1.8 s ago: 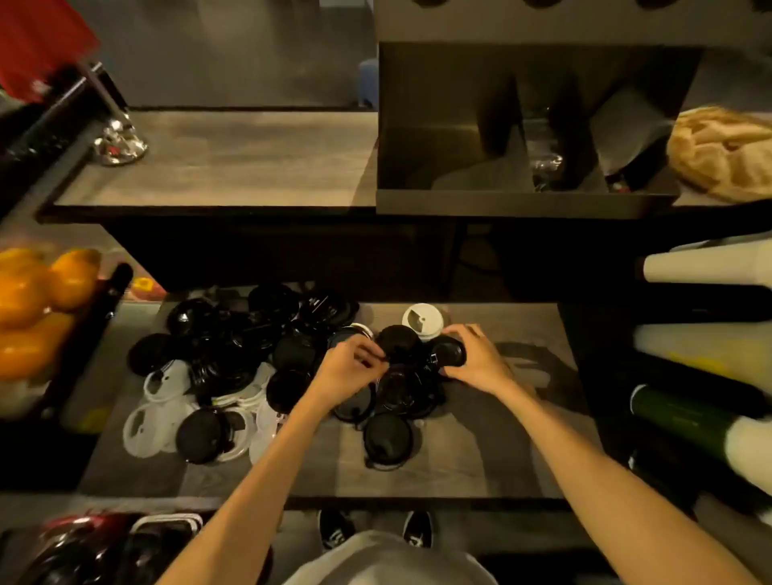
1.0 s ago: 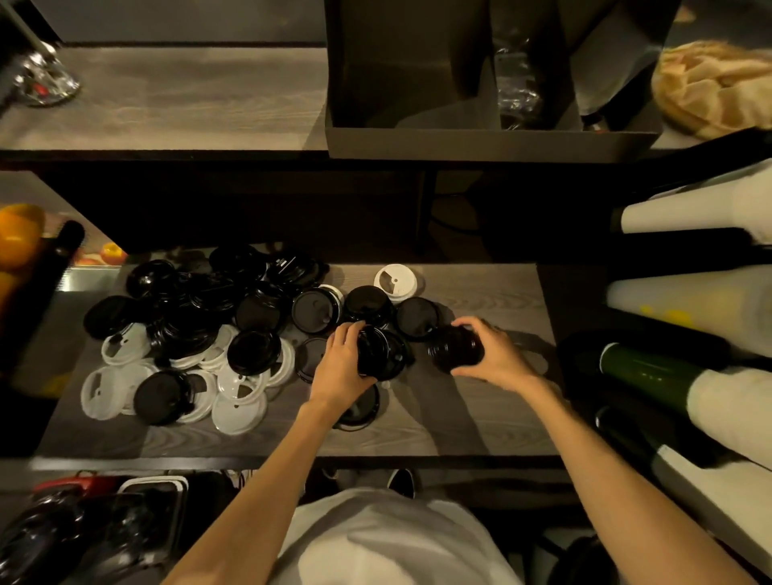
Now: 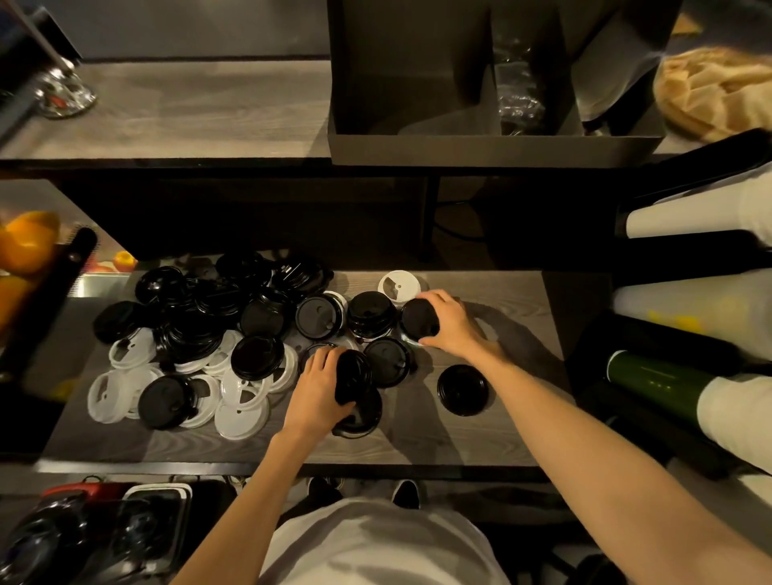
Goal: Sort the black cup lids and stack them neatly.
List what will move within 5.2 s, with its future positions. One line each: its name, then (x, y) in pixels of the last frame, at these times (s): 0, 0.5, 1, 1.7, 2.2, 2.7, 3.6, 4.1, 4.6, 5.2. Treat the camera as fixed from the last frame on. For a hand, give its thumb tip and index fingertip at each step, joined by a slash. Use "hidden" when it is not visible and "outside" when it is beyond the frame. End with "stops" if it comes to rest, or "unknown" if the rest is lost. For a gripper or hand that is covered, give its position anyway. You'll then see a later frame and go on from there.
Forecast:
black cup lid: (420, 318) (471, 332) (455, 328) stops
white cup lid: hidden (419, 325) (416, 324) (524, 341) (528, 343) (528, 343) (528, 343) (528, 343) (528, 343) hidden
glossy black cup lid: (350, 375) (363, 373) (357, 371) (362, 367) (335, 374) (318, 375) hidden hidden (308, 381) (308, 381)
black cup lid: (386, 361) (386, 361) (386, 361) (386, 361) (386, 361) (375, 352) (386, 335) (379, 364) stops
white cup lid: hidden hidden hidden hidden hidden hidden (328, 356) (348, 357) (478, 337) (526, 342)
clear plastic cup lid: hidden hidden hidden hidden hidden hidden hidden (330, 363) (395, 373) (401, 390)
left hand: (353, 404)/(343, 349) (364, 402)/(357, 346) (355, 401)/(352, 344) (358, 399)/(359, 342) (339, 408)/(326, 353) (325, 410)/(309, 355) (303, 337)/(328, 327) (333, 333)/(349, 331) (389, 340)/(408, 343) (399, 358)/(416, 363)
right hand: (419, 347)/(420, 300) (461, 354)/(482, 315) (413, 348)/(417, 300) (511, 361)/(528, 337) (425, 346)/(422, 324) (373, 383)/(385, 332) (369, 354)/(392, 329) (358, 357)/(367, 318) (463, 357)/(482, 317) (538, 364)/(523, 320)

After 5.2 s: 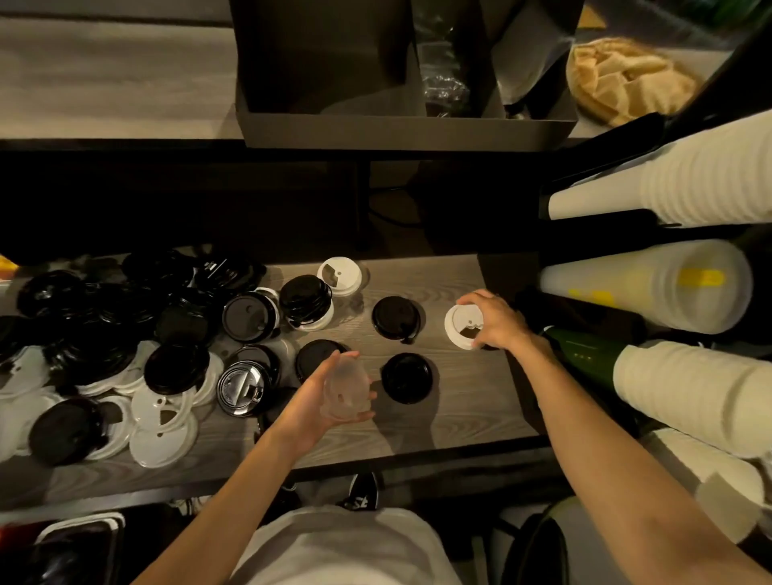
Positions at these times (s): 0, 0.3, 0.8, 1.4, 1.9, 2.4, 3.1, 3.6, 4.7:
black cup lid: (317, 359) (317, 359) (317, 359) (317, 359) (317, 359) (317, 359) (318, 367) (311, 412) (346, 316)
black cup lid: (276, 410) (276, 410) (276, 410) (276, 410) (276, 410) (276, 410) (283, 417) (299, 421) (323, 348)
clear plastic cup lid: (345, 387) (359, 383) (437, 361) (458, 383) (454, 375) stops
left hand: (340, 354)/(359, 357) (349, 351)/(369, 352) (411, 334)/(441, 346) (399, 396)/(408, 368) (391, 392)/(396, 362) (383, 388)/(388, 370) (274, 451)/(241, 442) (272, 458)/(292, 421) (287, 331)/(331, 319)
right hand: (478, 346)/(463, 305) (476, 356)/(466, 308) (421, 381)/(438, 334) (452, 367)/(468, 332) (438, 388)/(458, 340) (439, 364)/(452, 335) (316, 395)/(316, 344) (322, 442)/(315, 384) (346, 345)/(357, 277)

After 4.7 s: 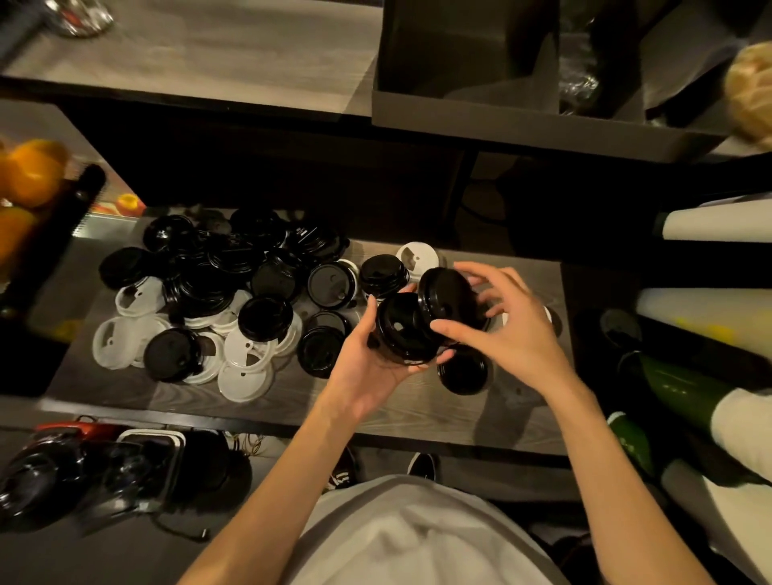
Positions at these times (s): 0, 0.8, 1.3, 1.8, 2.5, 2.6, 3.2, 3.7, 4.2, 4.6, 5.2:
black cup lid: (448, 300) (453, 308) (515, 290) (528, 337) (477, 303) (476, 305) (469, 313) (461, 311) (454, 320) stops
black cup lid: (407, 327) (437, 314) hidden hidden hidden hidden hidden hidden hidden hidden hidden
small stack of black lids: (382, 276) (382, 276) (382, 276) (382, 276) (382, 276) (382, 276) (382, 276) (382, 276) (382, 276) (388, 271) (364, 278)
left hand: (377, 304)/(416, 301) (413, 281)/(448, 272) (453, 285)/(466, 286) (420, 353)/(433, 334) (432, 315)/(436, 309) (432, 317)/(439, 309) (432, 330)/(440, 313) (424, 336)/(437, 320) (366, 335)/(377, 337) (353, 320)/(362, 324) (338, 259)/(373, 250)
right hand: (441, 327)/(457, 264) (442, 336)/(454, 268) (493, 312)/(521, 263) (502, 353)/(530, 323) (487, 333)/(457, 292) (488, 334)/(454, 295) (463, 338)/(453, 288) (451, 335)/(448, 287) (374, 264)/(411, 263) (389, 261)/(406, 257) (371, 269)/(369, 222)

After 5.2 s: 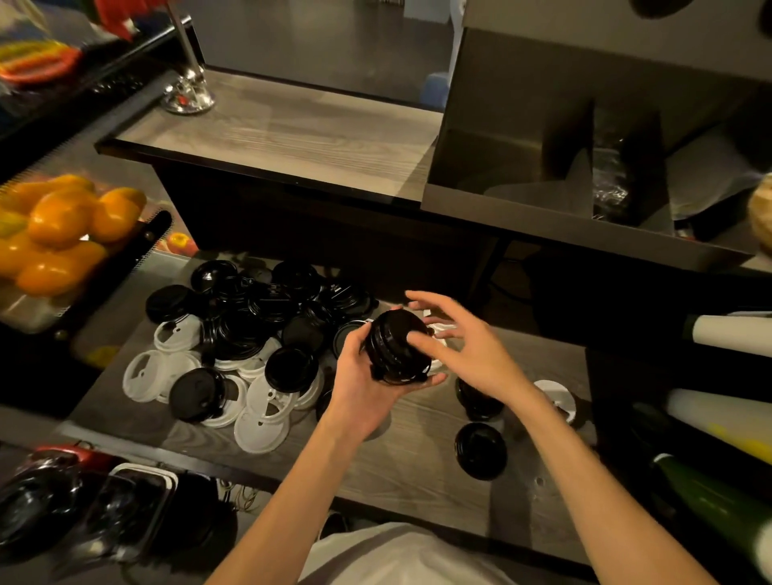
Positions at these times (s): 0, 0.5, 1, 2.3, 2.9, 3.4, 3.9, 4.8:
small stack of black lids: (398, 346) (398, 350) (405, 361) (406, 330) (414, 338) (441, 347) (470, 342) (484, 385)
left hand: (375, 325)/(409, 319) (371, 323)/(412, 321) (377, 320)/(422, 322) (368, 321)/(391, 301) (393, 334)/(398, 296) (417, 320)/(439, 319) (441, 311)/(467, 322) (436, 405)/(440, 385)
right hand: (408, 340)/(410, 295) (426, 345)/(429, 282) (417, 394)/(389, 320) (405, 353)/(414, 286) (412, 363)/(418, 295) (452, 367)/(444, 304) (472, 362)/(465, 304) (488, 411)/(477, 361)

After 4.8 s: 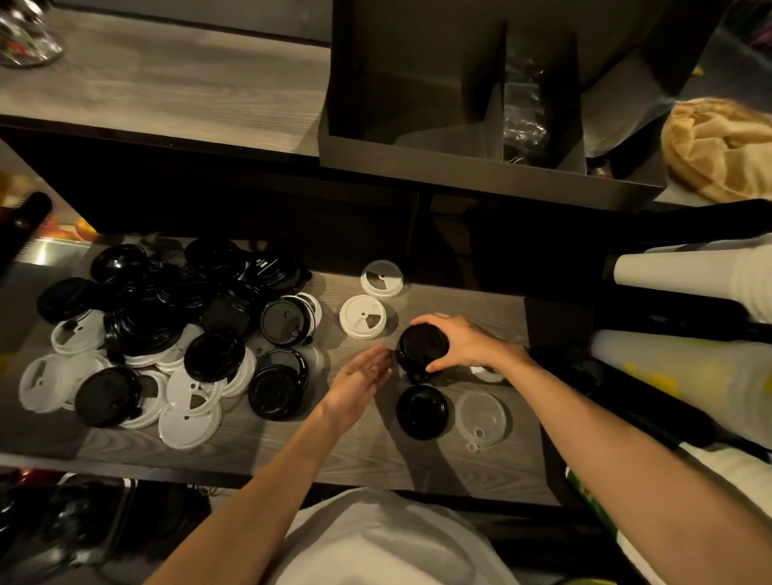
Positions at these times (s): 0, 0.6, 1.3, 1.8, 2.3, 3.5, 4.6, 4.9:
white cup lid: (381, 279) (381, 279) (387, 291) (388, 302) (364, 330) (338, 309) (367, 310) (370, 312)
white cup lid: (363, 316) (363, 316) (363, 316) (364, 334) (359, 335) (325, 315) (351, 321) (354, 323)
left hand: (375, 373)/(380, 353) (388, 381)/(393, 353) (350, 364)/(357, 332) (374, 361)/(352, 321) (334, 357)/(334, 330) (305, 285)/(346, 283) (342, 286)/(381, 274) (340, 283)/(383, 272)
right hand: (427, 373)/(415, 324) (416, 373)/(418, 322) (392, 309)/(393, 298) (389, 322)/(388, 281) (378, 345)/(347, 313) (337, 339)/(326, 275) (351, 342)/(369, 269) (356, 347)/(377, 274)

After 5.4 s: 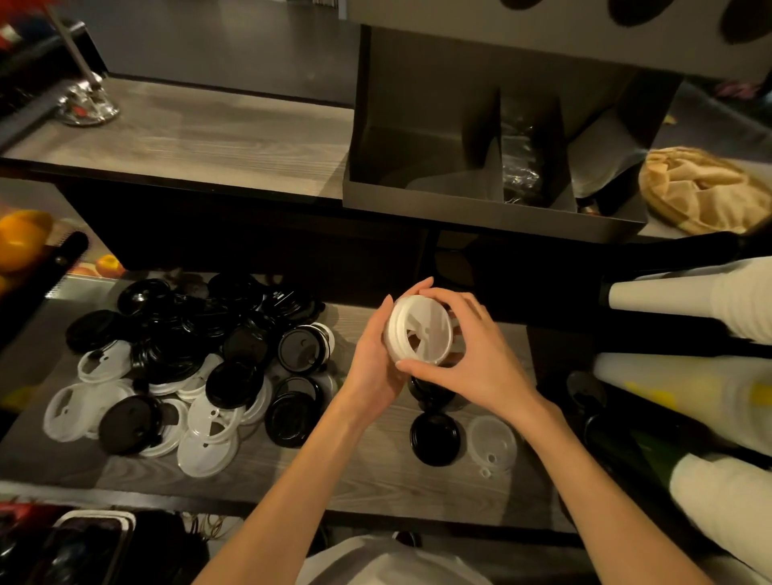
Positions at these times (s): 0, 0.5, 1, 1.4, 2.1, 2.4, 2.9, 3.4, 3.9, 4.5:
white cup lid: (422, 329) (423, 328) (422, 327) (411, 331) (404, 331) (406, 335) (477, 339) (507, 348) (498, 378) (498, 382)
white cup lid: (413, 334) (411, 333) (408, 335) (402, 340) (398, 339) (400, 343) (472, 343) (503, 352) (495, 382) (495, 386)
left hand: (392, 301)/(427, 291) (394, 300)/(432, 312) (386, 296)/(422, 311) (386, 297)/(420, 309) (377, 297)/(418, 308) (363, 293)/(417, 307) (472, 313)/(491, 323) (499, 328)/(511, 338) (479, 381)/(485, 380) (483, 388)/(489, 388)
right hand: (401, 367)/(421, 294) (407, 363)/(420, 293) (412, 366)/(418, 285) (414, 378)/(387, 285) (403, 374)/(388, 291) (407, 376)/(385, 295) (475, 373)/(462, 300) (498, 374)/(502, 315) (497, 407)/(502, 356) (507, 411)/(497, 359)

